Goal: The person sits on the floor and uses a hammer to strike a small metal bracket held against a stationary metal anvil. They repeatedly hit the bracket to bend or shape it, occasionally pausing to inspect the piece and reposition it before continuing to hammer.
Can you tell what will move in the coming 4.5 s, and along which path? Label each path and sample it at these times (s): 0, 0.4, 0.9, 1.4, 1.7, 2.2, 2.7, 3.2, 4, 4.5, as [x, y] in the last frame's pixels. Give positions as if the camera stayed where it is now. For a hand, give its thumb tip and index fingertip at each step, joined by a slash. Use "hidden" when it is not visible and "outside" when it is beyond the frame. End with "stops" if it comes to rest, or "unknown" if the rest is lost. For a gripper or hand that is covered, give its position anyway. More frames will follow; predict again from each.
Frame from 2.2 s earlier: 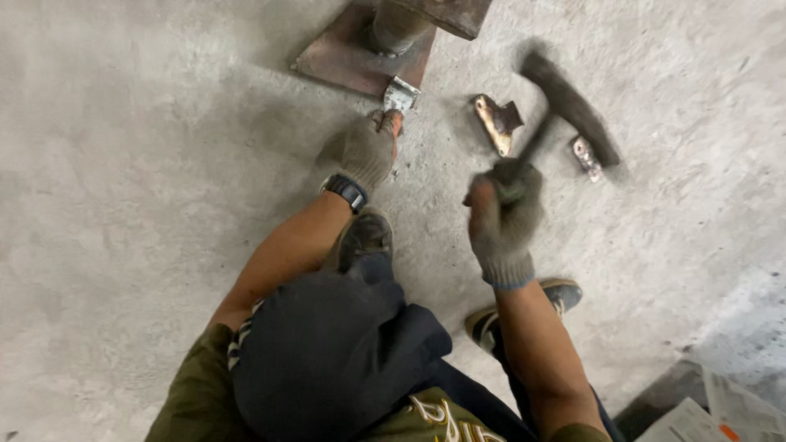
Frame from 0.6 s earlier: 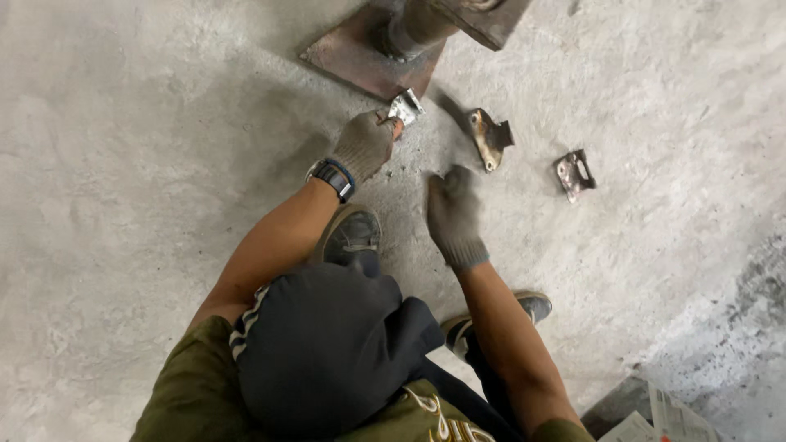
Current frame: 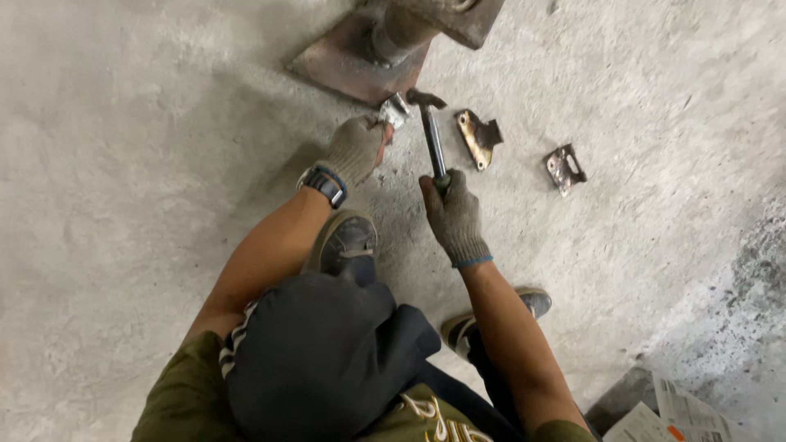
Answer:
hammer with green grip: [434, 145] [568, 214] [479, 170] [448, 162] [430, 152] [492, 209] [439, 145] [557, 224] [422, 158] [434, 173]
silver metal bracket with curled lip: [393, 113] [393, 113] [388, 133] [383, 117] [384, 114] [387, 111] [388, 102] [385, 115] [380, 112] [385, 125]
left hand: [389, 130]/[384, 149] [389, 127]/[383, 148] [381, 147]/[390, 143] [380, 130]/[375, 149] [383, 127]/[377, 147] [382, 129]/[377, 149] [380, 123]/[373, 144] [380, 127]/[373, 144] [377, 127]/[376, 145] [379, 127]/[375, 135]
right hand: [422, 184]/[439, 191] [479, 201]/[489, 192] [452, 195]/[463, 204] [432, 203]/[446, 206] [419, 192]/[435, 194] [439, 198]/[443, 196] [432, 189]/[448, 189] [463, 194]/[466, 193] [419, 193]/[434, 197] [422, 195]/[434, 198]

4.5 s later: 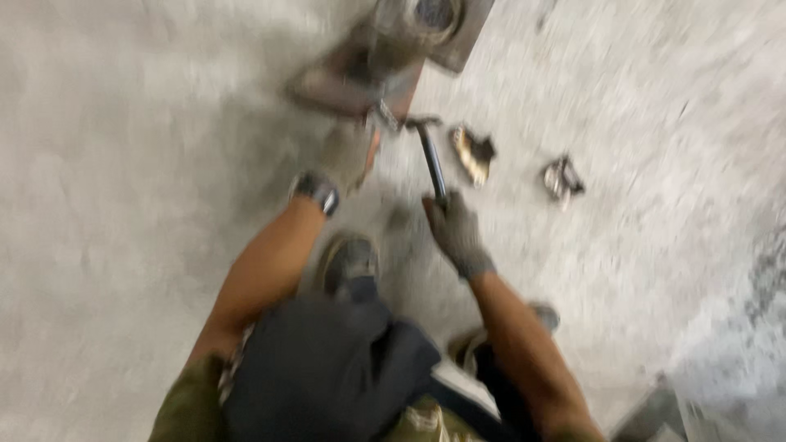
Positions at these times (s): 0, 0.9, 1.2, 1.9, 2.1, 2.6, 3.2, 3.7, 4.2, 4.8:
hammer with green grip: [432, 165] [438, 171] [437, 162] [428, 142] [421, 144] [418, 144] [431, 155] [420, 148] [432, 144] [424, 183]
silver metal bracket with curled lip: [382, 117] [405, 98] [382, 98] [380, 99] [379, 93] [380, 92] [366, 85] [387, 103] [370, 89] [363, 78]
left hand: [376, 119]/[372, 127] [390, 124]/[399, 135] [381, 105]/[376, 127] [376, 86]/[366, 104] [376, 91]/[365, 107] [375, 75]/[357, 84] [360, 66]/[341, 76] [378, 88]/[366, 86] [348, 72]/[339, 97] [341, 63]/[336, 79]
right hand: [421, 187]/[434, 191] [425, 201]/[429, 212] [425, 196]/[435, 205] [422, 180]/[440, 181] [416, 179]/[433, 183] [414, 178]/[432, 180] [423, 191]/[438, 196] [420, 185]/[439, 179] [421, 181]/[440, 181] [434, 210]/[449, 200]

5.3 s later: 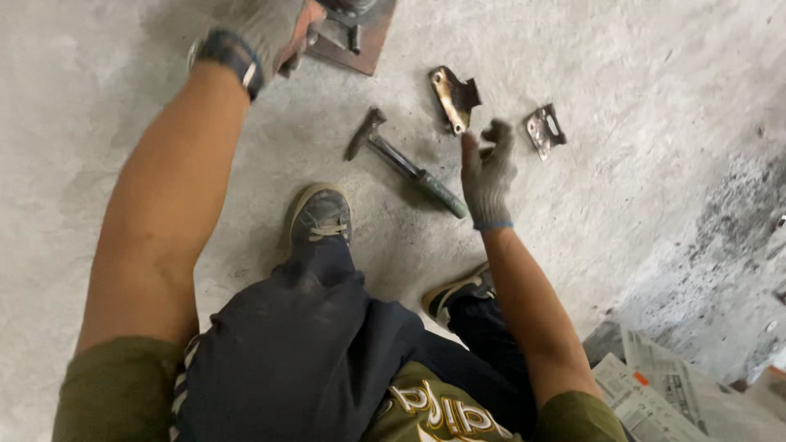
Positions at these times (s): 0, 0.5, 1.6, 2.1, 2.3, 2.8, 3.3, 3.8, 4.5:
silver metal bracket with curled lip: [334, 34] [422, 84] [575, 107] [586, 78] [603, 69] [607, 67] [585, 54] [579, 62] [592, 102]
dark rusty slotted bracket: [545, 130] [545, 130] [568, 121] [620, 60] [640, 37] [609, 25] [604, 35] [603, 39] [611, 80]
left hand: [313, 11]/[299, 40] [401, 72]/[351, 90] [554, 124]/[532, 125] [547, 106]/[539, 91] [562, 96]/[548, 99] [574, 94]/[554, 88] [567, 72]/[546, 78] [571, 69]/[541, 83] [583, 109]/[562, 102]
right hand: [461, 133]/[487, 121] [467, 89]/[489, 77] [571, 135]/[567, 132] [599, 116]/[615, 84] [621, 103]/[627, 63] [577, 96]/[613, 60] [580, 84]/[609, 83] [569, 102]/[611, 87] [632, 137]/[605, 47]

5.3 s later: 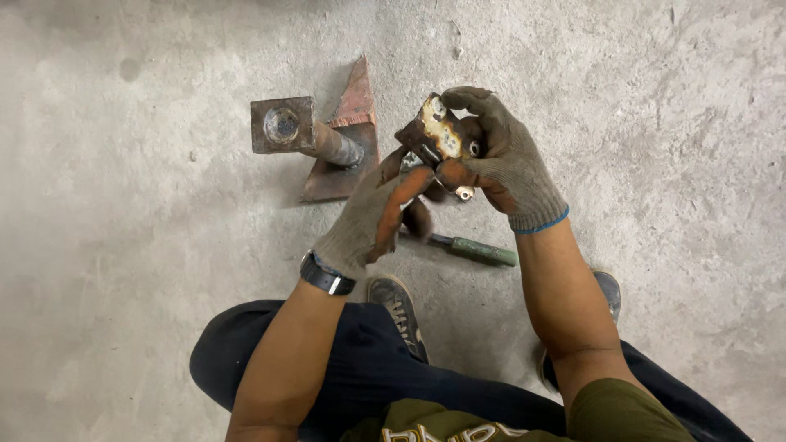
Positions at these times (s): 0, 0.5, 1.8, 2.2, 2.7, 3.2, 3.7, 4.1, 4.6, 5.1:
silver metal bracket with curled lip: [414, 162] [418, 172] [433, 188] [438, 182] [435, 196] [432, 196] [431, 192] [434, 189] [437, 184] [420, 161]
dark rusty slotted bracket: [434, 136] [438, 150] [441, 177] [452, 169] [452, 184] [446, 187] [445, 183] [445, 190] [505, 153] [511, 184]
left hand: [426, 171]/[434, 160] [431, 176]/[429, 200] [442, 195]/[445, 200] [454, 188]/[455, 191] [449, 207]/[448, 204] [445, 203]/[441, 203] [442, 196]/[444, 192] [447, 185]/[445, 201] [442, 188]/[444, 192] [407, 154]/[430, 151]
right hand: [446, 175]/[450, 97] [456, 140]/[445, 109] [423, 130]/[442, 134] [441, 106]/[452, 133] [433, 139]/[441, 159] [426, 133]/[434, 155] [442, 133]/[445, 148] [431, 133]/[425, 165] [510, 98]/[491, 123] [510, 147]/[513, 161]

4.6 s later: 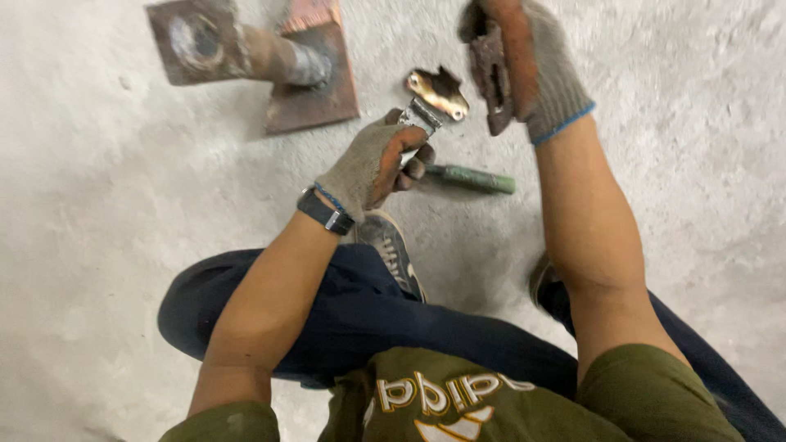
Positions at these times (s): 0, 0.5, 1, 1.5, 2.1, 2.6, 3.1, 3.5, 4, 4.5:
silver metal bracket with curled lip: [414, 125] [388, 101] [439, 146] [380, 100] [377, 83] [414, 93] [415, 108] [423, 106] [429, 116] [339, 110]
dark rusty slotted bracket: [491, 76] [498, 111] [500, 109] [498, 104] [497, 102] [470, 82] [431, 94] [441, 86] [444, 91] [374, 106]
left hand: [420, 129]/[423, 134] [370, 93]/[400, 86] [430, 126]/[451, 144] [370, 100]/[401, 114] [361, 95]/[392, 110] [417, 105]/[424, 122] [428, 120]/[423, 139] [427, 120]/[436, 128] [422, 137]/[429, 120] [311, 99]/[320, 123]
right hand: [493, 1]/[471, 38] [494, 67]/[498, 84] [500, 62]/[508, 77] [503, 61]/[510, 73] [507, 62]/[517, 73] [472, 4]/[463, 41] [416, 10]/[432, 47] [414, 11]/[425, 50] [413, 15]/[434, 45] [390, 45]/[351, 57]

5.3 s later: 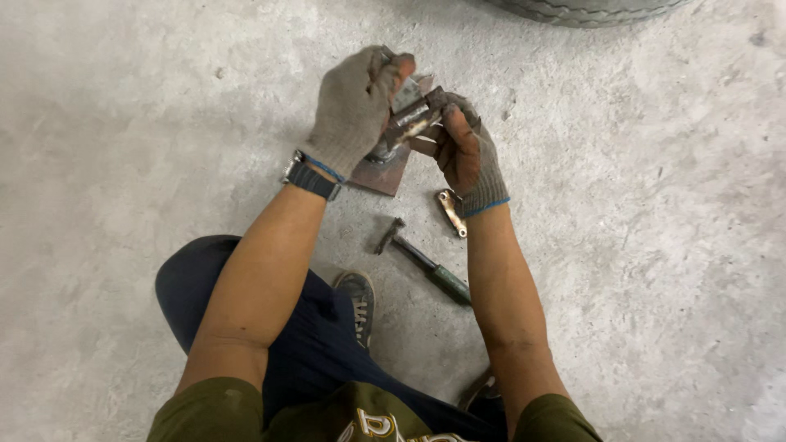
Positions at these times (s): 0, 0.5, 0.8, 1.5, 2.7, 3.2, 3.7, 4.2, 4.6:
hammer with green grip: [426, 264] [426, 264] [426, 264] [411, 248] [451, 85] [451, 90] [456, 93] [454, 106] [452, 104]
silver metal bracket with curled lip: [408, 95] [400, 59] [390, 56] [357, 69] [347, 78] [339, 83] [333, 71] [339, 80] [344, 82]
dark rusty slotted bracket: [414, 119] [412, 83] [411, 77] [377, 83] [358, 92] [354, 96] [345, 87] [352, 100] [359, 101]
left hand: [393, 64]/[392, 72] [397, 38]/[377, 73] [366, 28]/[369, 57] [342, 37]/[348, 47] [328, 45]/[337, 65] [312, 41]/[325, 50] [305, 44]/[325, 52] [313, 48]/[330, 67] [314, 55]/[320, 79]
right hand: [459, 111]/[440, 101] [442, 148]/[432, 145] [394, 176]/[419, 132] [386, 260]/[404, 256] [388, 120]/[410, 101] [380, 110]/[392, 87] [397, 110]/[405, 90] [393, 133]/[405, 107] [398, 136]/[410, 111]

